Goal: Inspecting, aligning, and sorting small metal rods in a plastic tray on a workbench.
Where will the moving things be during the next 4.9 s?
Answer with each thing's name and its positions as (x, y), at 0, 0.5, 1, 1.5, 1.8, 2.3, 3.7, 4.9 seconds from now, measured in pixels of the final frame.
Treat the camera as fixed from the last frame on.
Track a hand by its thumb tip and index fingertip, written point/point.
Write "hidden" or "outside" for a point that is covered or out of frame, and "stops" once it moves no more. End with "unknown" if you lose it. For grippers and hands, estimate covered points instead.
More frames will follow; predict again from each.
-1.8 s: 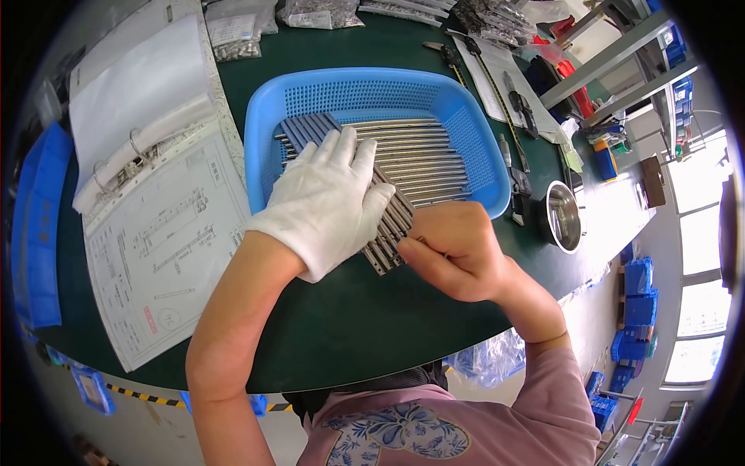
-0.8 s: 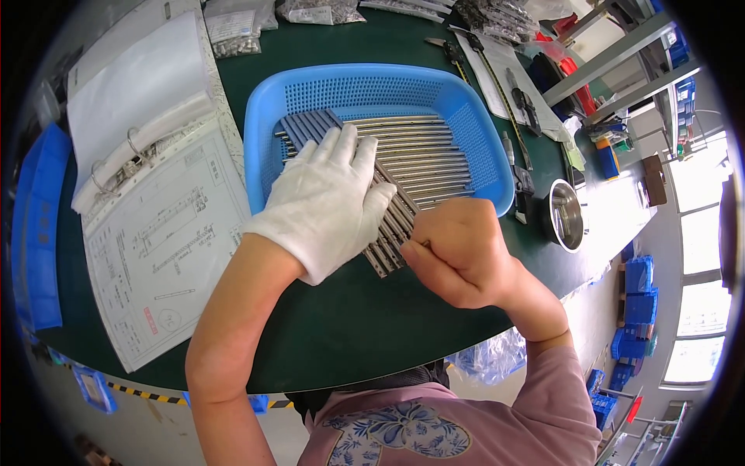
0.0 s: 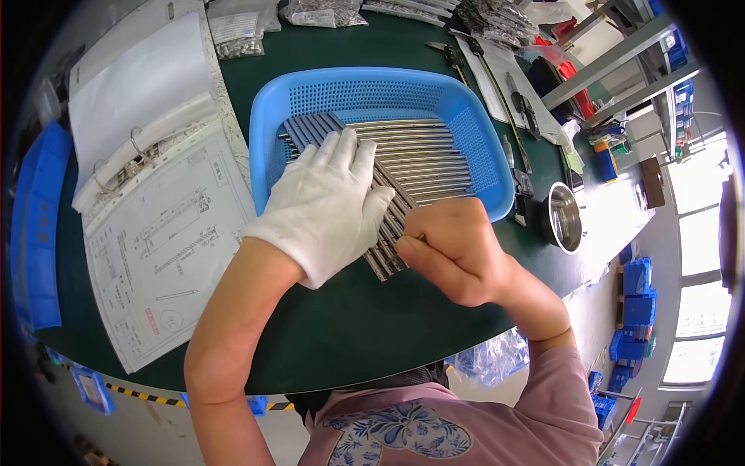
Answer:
right hand: (400, 240)/(417, 252) (412, 255)/(422, 261) (401, 254)/(422, 259) (406, 247)/(422, 250) (396, 247)/(418, 250) (388, 247)/(408, 247) (403, 248)/(421, 256) (382, 257)/(408, 261)

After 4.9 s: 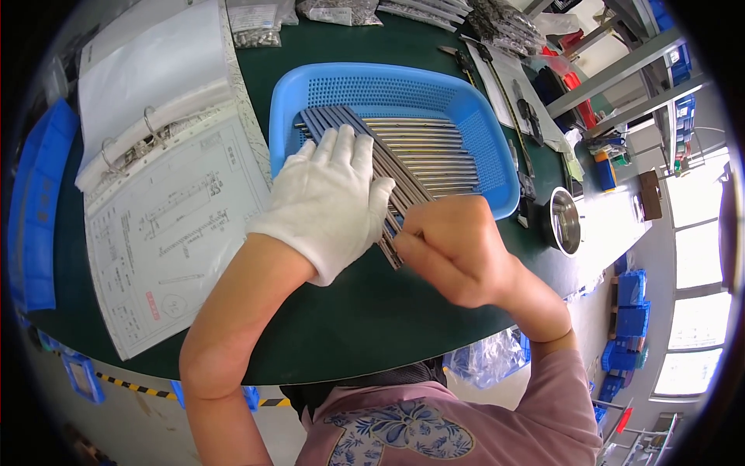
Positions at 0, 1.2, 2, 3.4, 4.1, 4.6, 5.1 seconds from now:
bunch of steel rods: (367, 181) (373, 181) (365, 171) (337, 90) (366, 107) (373, 112) (373, 112)
left hand: (380, 177)/(356, 134) (363, 185)/(351, 143) (361, 181)/(372, 163) (293, 62)/(317, 66) (340, 83)/(350, 90) (333, 165)/(335, 121) (335, 171)/(333, 152)
right hand: (398, 245)/(421, 251) (443, 293)/(466, 294) (442, 301)/(454, 294) (437, 293)/(451, 290) stops

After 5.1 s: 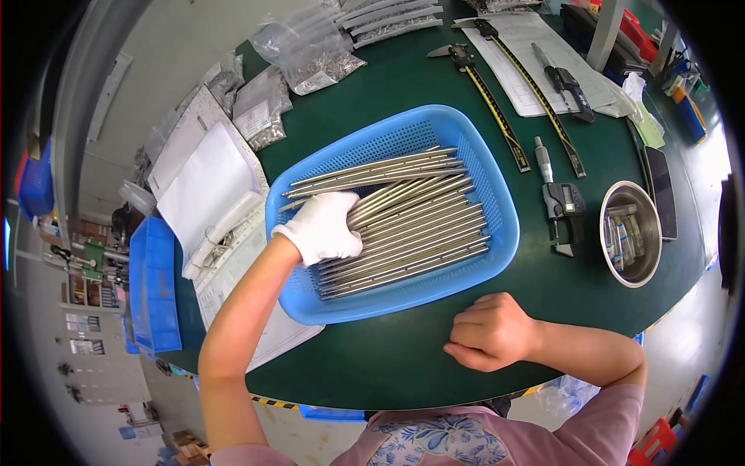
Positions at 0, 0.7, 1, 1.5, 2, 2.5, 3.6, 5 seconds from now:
bunch of steel rods: (384, 203) (383, 200) (383, 196) (369, 191) (365, 173) (316, 148) (344, 256) (368, 250)
left hand: (353, 239)/(355, 218) (347, 236)/(338, 226) (336, 242)/(344, 197) (304, 219)/(307, 193) (301, 137)/(319, 145) (259, 104)/(281, 119) (364, 289)/(369, 273) (397, 285)/(414, 234)
right hand: (448, 349)/(469, 343) (444, 343)/(465, 335) (442, 343)/(462, 336) (442, 343)/(464, 338) (441, 343)/(462, 338) (442, 343)/(463, 336) (451, 334)/(468, 330) (446, 307)/(438, 302)

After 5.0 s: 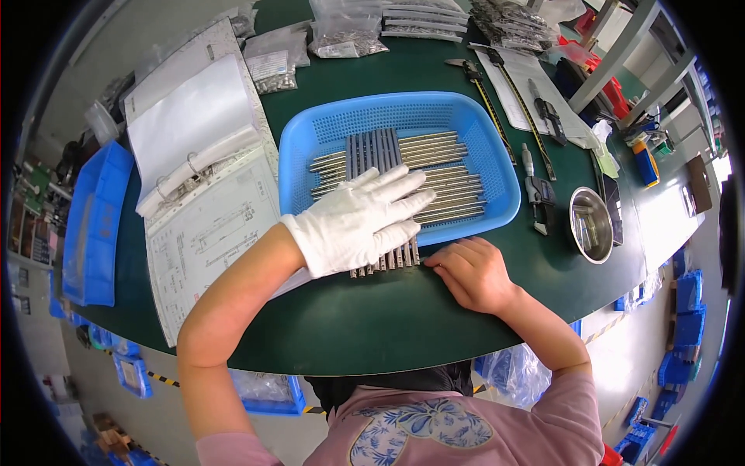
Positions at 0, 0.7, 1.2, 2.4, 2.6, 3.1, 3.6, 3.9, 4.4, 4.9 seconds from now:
thin metal gauge pin: (421, 260) (432, 262) (432, 268) (429, 242) (429, 238) (424, 240) (433, 238) (424, 236) (448, 240) (443, 236)
left hand: (413, 233)/(428, 192) (418, 233)/(424, 199) (425, 233)/(423, 189) (416, 227)/(424, 185) (412, 224)/(424, 184) (415, 214)/(425, 194) (422, 233)/(418, 228) (419, 211)/(421, 199) (425, 233)/(428, 189) (432, 232)/(432, 186)
right hand: (439, 270)/(435, 263) (439, 271)/(442, 267) (443, 271)/(443, 266) (433, 249)/(445, 252) (431, 248)/(444, 250) (428, 248)/(441, 248) (424, 245)/(436, 242) (431, 242)/(436, 237) (446, 244)/(441, 238) (445, 242)/(454, 245)

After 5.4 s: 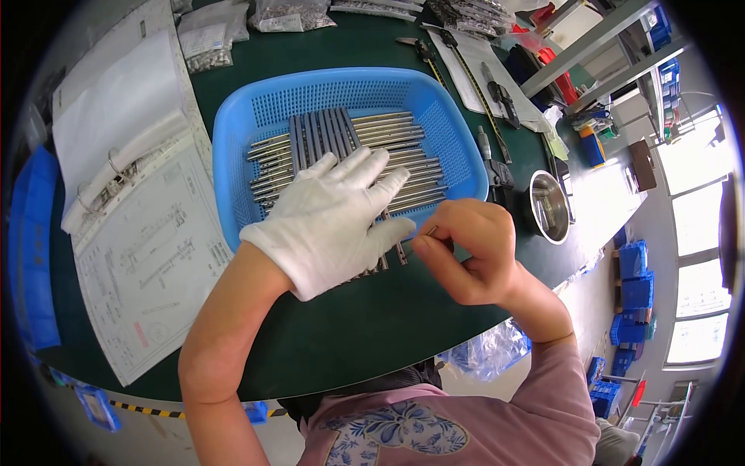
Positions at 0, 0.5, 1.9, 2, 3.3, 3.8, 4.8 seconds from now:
thin metal gauge pin: (427, 233) (423, 229) (398, 227) (398, 226) (401, 232) stops
left hand: (396, 224)/(390, 169) (397, 221)/(390, 165) (391, 204)/(392, 163) (391, 204)/(393, 162) (395, 207)/(395, 159) (395, 208)/(395, 170) (387, 209)/(385, 179)
right hand: (418, 239)/(432, 245) (416, 241)/(430, 246) (395, 244)/(406, 243) (396, 245)/(404, 242) (402, 236)/(405, 228) (397, 243)/(402, 234) (395, 239)/(410, 240)

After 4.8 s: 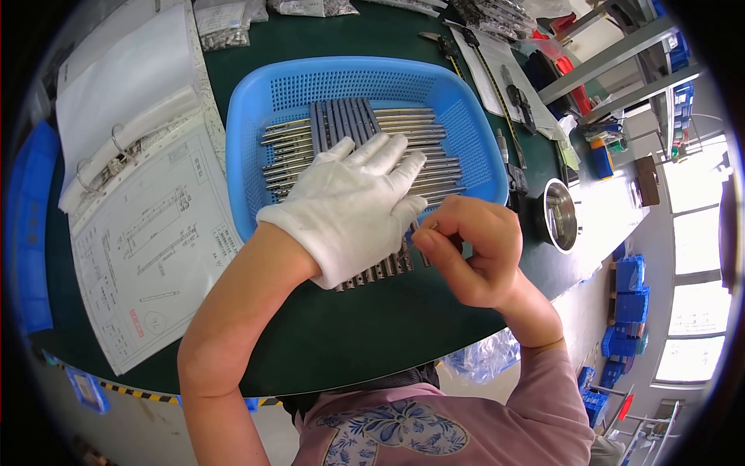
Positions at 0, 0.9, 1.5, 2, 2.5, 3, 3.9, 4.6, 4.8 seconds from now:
thin metal gauge pin: (419, 233) (405, 252) (402, 237) (423, 237) (416, 249) (408, 242) (396, 248) (380, 241) (401, 243)
left hand: (406, 206)/(403, 175) (398, 203)/(395, 158) unknown
right hand: (415, 239)/(431, 241) (418, 237)/(426, 240) (402, 242)/(422, 245) (407, 246)/(425, 251) (411, 250)/(421, 259) (400, 248)/(420, 257) (396, 249)/(403, 256) (379, 251)/(403, 258) (387, 253)/(409, 261)

